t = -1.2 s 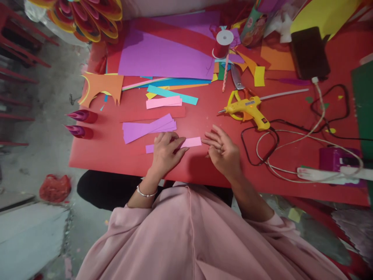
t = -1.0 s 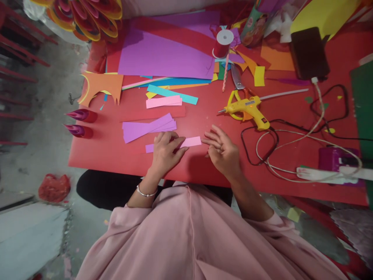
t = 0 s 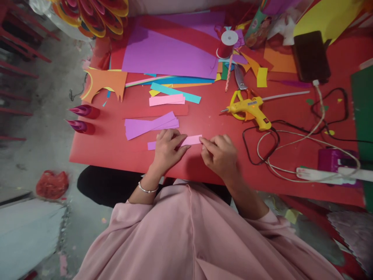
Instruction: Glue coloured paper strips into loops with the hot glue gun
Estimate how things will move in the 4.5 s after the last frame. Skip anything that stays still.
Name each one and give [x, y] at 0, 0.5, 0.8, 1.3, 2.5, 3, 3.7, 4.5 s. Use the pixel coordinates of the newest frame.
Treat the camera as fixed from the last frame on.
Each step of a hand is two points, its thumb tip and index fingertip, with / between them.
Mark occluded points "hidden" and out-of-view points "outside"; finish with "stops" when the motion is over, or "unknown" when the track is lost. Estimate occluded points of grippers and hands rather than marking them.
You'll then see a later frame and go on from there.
left hand: [191, 145]/[186, 137] [190, 146]/[186, 137] [175, 149]/[171, 139] [170, 147]/[167, 141] [188, 142]/[187, 141] [197, 144]/[194, 137] [203, 144]/[199, 134] [202, 145]/[200, 134]
right hand: [206, 146]/[199, 138] [205, 146]/[198, 139] [206, 146]/[198, 139] [205, 145]/[198, 140] [203, 145]/[197, 140] [205, 145]/[198, 138] [209, 142]/[207, 125] [210, 142]/[210, 121]

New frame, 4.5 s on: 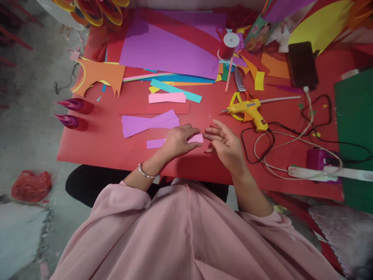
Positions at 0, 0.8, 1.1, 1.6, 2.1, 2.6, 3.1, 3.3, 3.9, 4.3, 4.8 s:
yellow hot glue gun: [249, 108] [249, 108] [249, 108] [249, 108] [249, 108] [249, 108] [249, 107] [241, 115] [225, 123] stops
left hand: [202, 144]/[200, 133] [202, 144]/[200, 134] [202, 144]/[200, 134] [202, 144]/[199, 134] [203, 144]/[199, 134] [196, 142]/[196, 135] [194, 143]/[194, 136] stops
right hand: [210, 141]/[211, 121] [208, 140]/[208, 121] [207, 139]/[204, 133] [207, 144]/[210, 146] [206, 143]/[210, 146] [235, 123]/[238, 120] [244, 117]/[256, 111] [236, 125]/[250, 111] [230, 130]/[229, 122] [231, 130]/[229, 122] [230, 127]/[229, 119]

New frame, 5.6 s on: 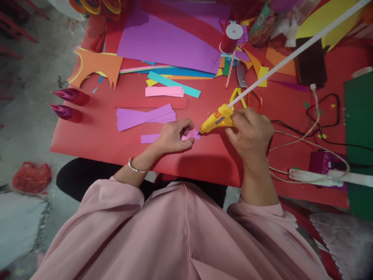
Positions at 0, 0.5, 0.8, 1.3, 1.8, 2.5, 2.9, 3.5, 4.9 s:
yellow hot glue gun: [221, 120] [223, 120] [222, 118] [222, 120] [222, 122] [251, 98] [248, 101] [253, 101] [253, 101]
right hand: [229, 122]/[226, 114] [232, 123]/[228, 115] [232, 122]/[228, 112] [232, 124]/[227, 115] [232, 125]/[226, 116] [243, 109]/[262, 99] [243, 107]/[260, 98] [202, 147]/[196, 138] [198, 145]/[197, 132]

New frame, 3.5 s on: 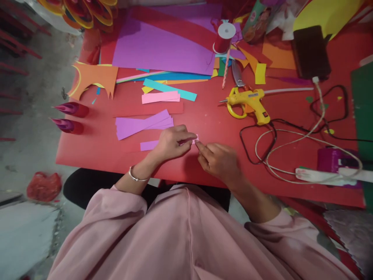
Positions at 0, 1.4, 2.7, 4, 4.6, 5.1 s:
right hand: [202, 151]/[195, 142] [197, 149]/[195, 136] [191, 149]/[194, 131] stops

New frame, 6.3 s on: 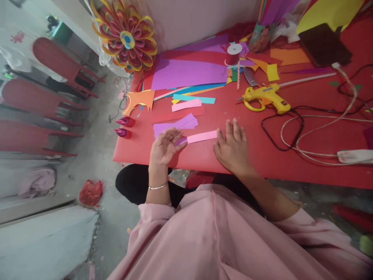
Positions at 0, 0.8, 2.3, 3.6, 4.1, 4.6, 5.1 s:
pink paper strip: [202, 137] [202, 137] [205, 133] [212, 134] [212, 134] [209, 135] [207, 136]
left hand: [168, 130]/[174, 130] [171, 132]/[177, 135] [203, 137]/[198, 126] [219, 137]/[215, 132] [214, 135]/[215, 130] [212, 137]/[211, 132] [211, 137]/[210, 132]
right hand: [216, 143]/[218, 129] [216, 143]/[218, 129] [215, 142]/[217, 129] [215, 141]/[218, 129] [215, 140]/[218, 129] [213, 142]/[213, 130] [211, 144]/[210, 132]

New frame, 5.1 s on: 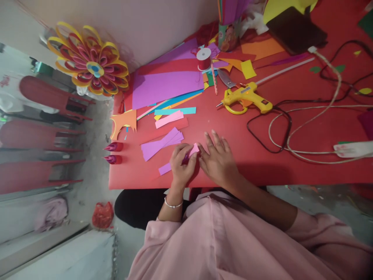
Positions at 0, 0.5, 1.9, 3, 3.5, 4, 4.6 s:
yellow hot glue gun: [247, 94] [247, 94] [247, 94] [215, 127] stops
right hand: [200, 157]/[197, 144] [200, 157]/[197, 144] [238, 124]/[239, 108] [219, 137]/[222, 122] [223, 132]/[221, 121] [224, 131]/[221, 123] [226, 129]/[221, 122]

